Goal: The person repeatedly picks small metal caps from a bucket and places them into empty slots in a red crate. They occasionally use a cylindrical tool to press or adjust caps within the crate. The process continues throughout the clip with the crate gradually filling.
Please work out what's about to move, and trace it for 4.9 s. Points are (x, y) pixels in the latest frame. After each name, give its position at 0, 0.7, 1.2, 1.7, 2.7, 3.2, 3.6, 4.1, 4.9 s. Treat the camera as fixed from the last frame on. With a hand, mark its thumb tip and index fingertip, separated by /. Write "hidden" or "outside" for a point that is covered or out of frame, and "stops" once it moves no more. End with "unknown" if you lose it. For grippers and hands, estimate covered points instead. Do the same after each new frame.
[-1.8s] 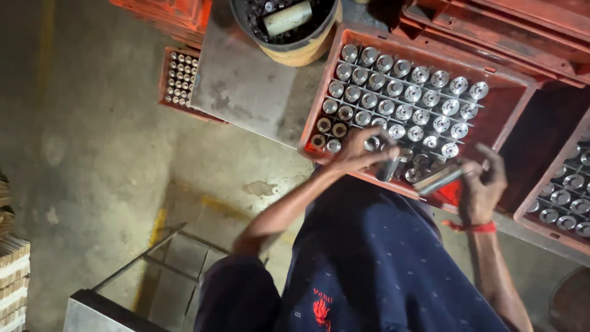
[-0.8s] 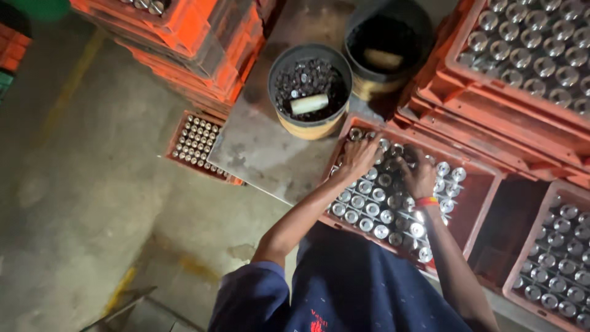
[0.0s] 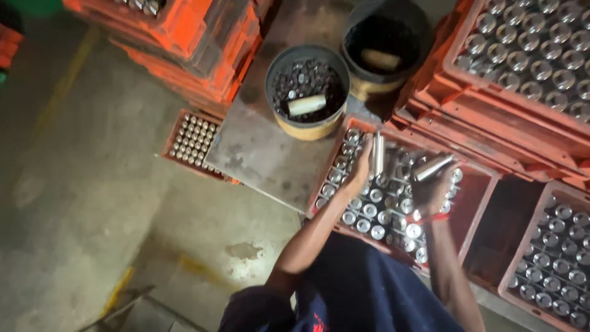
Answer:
silver metal cylinder: (432, 167) (396, 153) stops
silver metal cylinder: hidden (390, 168) (427, 181) (390, 167) (390, 167) hidden hidden hidden hidden
left hand: (378, 133)/(379, 130) (374, 169)/(367, 155) (375, 158)/(371, 155) (363, 180)/(370, 172) (366, 191)/(372, 178) (372, 194)/(362, 184) (368, 200)/(363, 183) (354, 214)/(349, 201) (358, 221)/(361, 205)
right hand: (459, 154)/(442, 144) (387, 173)/(392, 167) (438, 172)/(434, 166) (392, 189)/(392, 180) (380, 204)/(387, 187) (377, 202)/(379, 196) (392, 205)/(395, 200) (376, 226)/(382, 210) (373, 230)/(384, 215)

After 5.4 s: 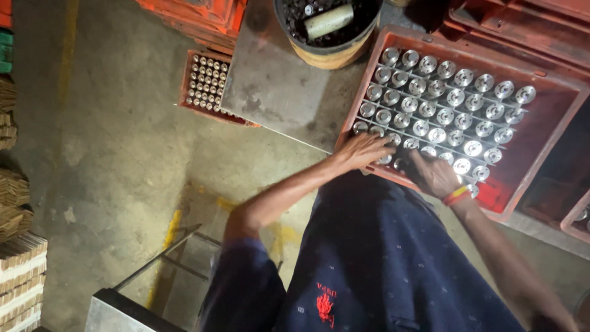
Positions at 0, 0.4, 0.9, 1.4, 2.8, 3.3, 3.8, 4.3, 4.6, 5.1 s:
silver metal cylinder: (402, 164) (437, 171) (407, 166) hidden hidden hidden hidden hidden hidden hidden
left hand: (375, 163)/(397, 146) (391, 148)/(385, 139) (381, 171)/(395, 158) (397, 87)/(400, 72) (381, 83)/(402, 54) (391, 74)/(382, 64) (394, 79)/(385, 62) (374, 103)/(375, 86) (387, 89)/(378, 74) (386, 99)/(382, 84)
right hand: (408, 173)/(409, 154) (457, 156)/(462, 142) (420, 171)/(404, 157) (419, 89)/(426, 75) (417, 80)/(424, 59) (396, 72)/(400, 73) (425, 87)/(431, 77) (396, 108)/(405, 89) (395, 90)/(407, 73) (423, 105)/(438, 89)

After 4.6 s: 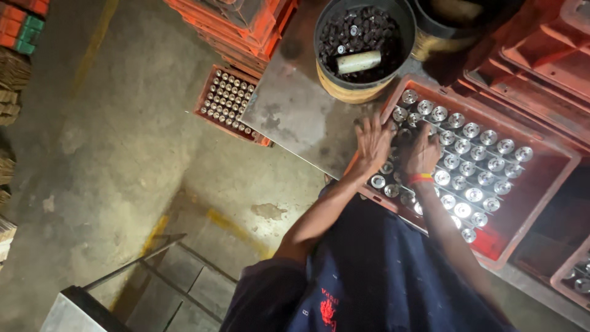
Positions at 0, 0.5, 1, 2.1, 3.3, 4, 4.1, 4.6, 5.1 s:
silver metal cylinder: hidden (428, 164) (412, 161) hidden hidden hidden hidden hidden hidden
left hand: (397, 131)/(390, 117) (398, 140)/(396, 126) (381, 160)/(389, 147) (382, 148)/(376, 137) (375, 164)/(386, 155) (382, 155)/(384, 162) (387, 176)/(385, 159) (363, 188)/(376, 182) (374, 168)/(374, 163)
right hand: (405, 134)/(418, 121) (430, 152)/(445, 139) (412, 168)/(419, 155) (390, 157)/(392, 148) (388, 174)/(387, 171) (422, 174)/(419, 167) (394, 184)/(403, 172) (382, 198)/(387, 192) (473, 182)/(453, 169)

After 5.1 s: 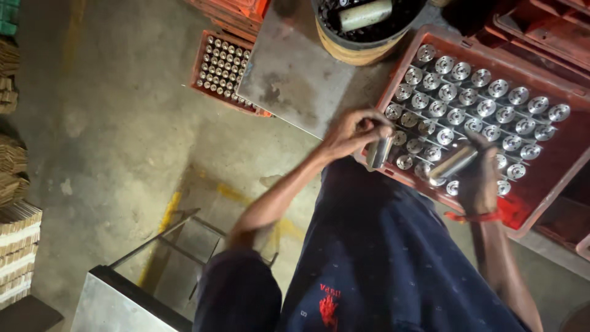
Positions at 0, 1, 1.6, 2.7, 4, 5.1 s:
handful of small dark caps: hidden hidden hidden outside outside (341, 166)
silver metal cylinder: (379, 150) (370, 140) hidden hidden hidden hidden
silver metal cylinder: (453, 162) (387, 147) hidden hidden hidden hidden
left hand: (385, 135)/(385, 129) (399, 90)/(386, 89) (337, 121)/(326, 112) outside outside (335, 146)/(342, 152)
right hand: (496, 144)/(473, 130) (437, 114)/(459, 83) (477, 183)/(490, 159) (508, 189)/(532, 182) (484, 173)/(499, 162) (379, 157)/(380, 152)

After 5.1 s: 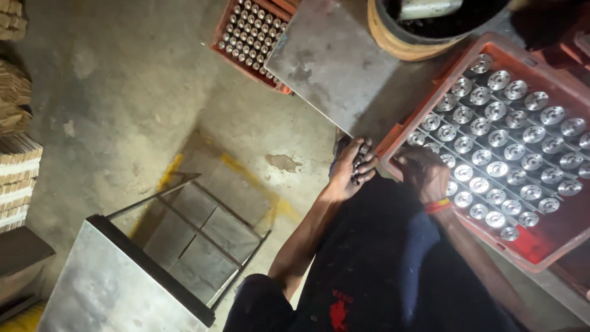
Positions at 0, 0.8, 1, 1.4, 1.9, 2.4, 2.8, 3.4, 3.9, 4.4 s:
handful of small dark caps: (361, 162) (415, 189) (385, 177) (385, 170) (412, 183) (407, 180) (422, 193) (431, 192) (413, 184) (419, 190)
left hand: (359, 141)/(365, 148) (423, 168)/(428, 174) (390, 155)/(397, 160) (389, 150)/(396, 152) (421, 164)/(421, 164) (417, 157)/(419, 174) (436, 172)/(434, 192) (447, 180)/(456, 167) (416, 162)/(428, 171) (426, 163)/(431, 183)
right hand: (401, 160)/(404, 155) (438, 189)/(444, 186) (439, 183)/(450, 182) (415, 162)/(424, 158) (439, 185)/(447, 178) (435, 177)/(440, 171) (456, 195)/(462, 191) (455, 193)/(454, 183) (467, 206)/(486, 204) (454, 197)/(463, 188)

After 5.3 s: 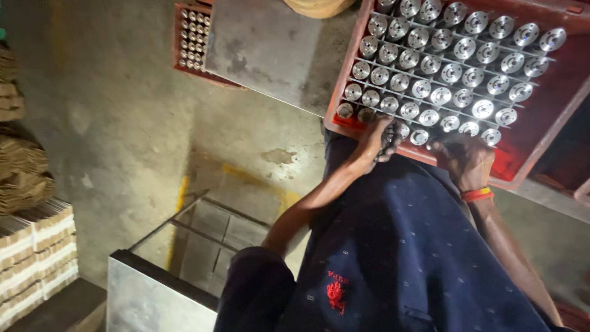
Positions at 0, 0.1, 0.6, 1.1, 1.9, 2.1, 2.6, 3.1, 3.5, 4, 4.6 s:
handful of small dark caps: (388, 139) (387, 142) (419, 155) (390, 144) (425, 153) (404, 141) (401, 141) (342, 128) (352, 126) (384, 130) (361, 129)
left hand: (389, 117)/(396, 131) (389, 113)/(392, 131) (425, 117)/(434, 149) (391, 124)/(399, 132) (439, 132)/(447, 135) (410, 122)/(421, 126) (414, 132)/(417, 128) (328, 113)/(344, 112) (346, 109)/(355, 112) (380, 112)/(387, 115) (359, 107)/(368, 109)
right hand: (439, 147)/(454, 144) (440, 140)/(456, 139) (435, 144)/(443, 137) (472, 155)/(483, 149) (481, 152)/(489, 144) (481, 168)/(485, 160) (470, 147)/(476, 139) (381, 101)/(386, 94) (381, 84)/(387, 75) (400, 111)/(400, 103) (397, 100)/(400, 93)

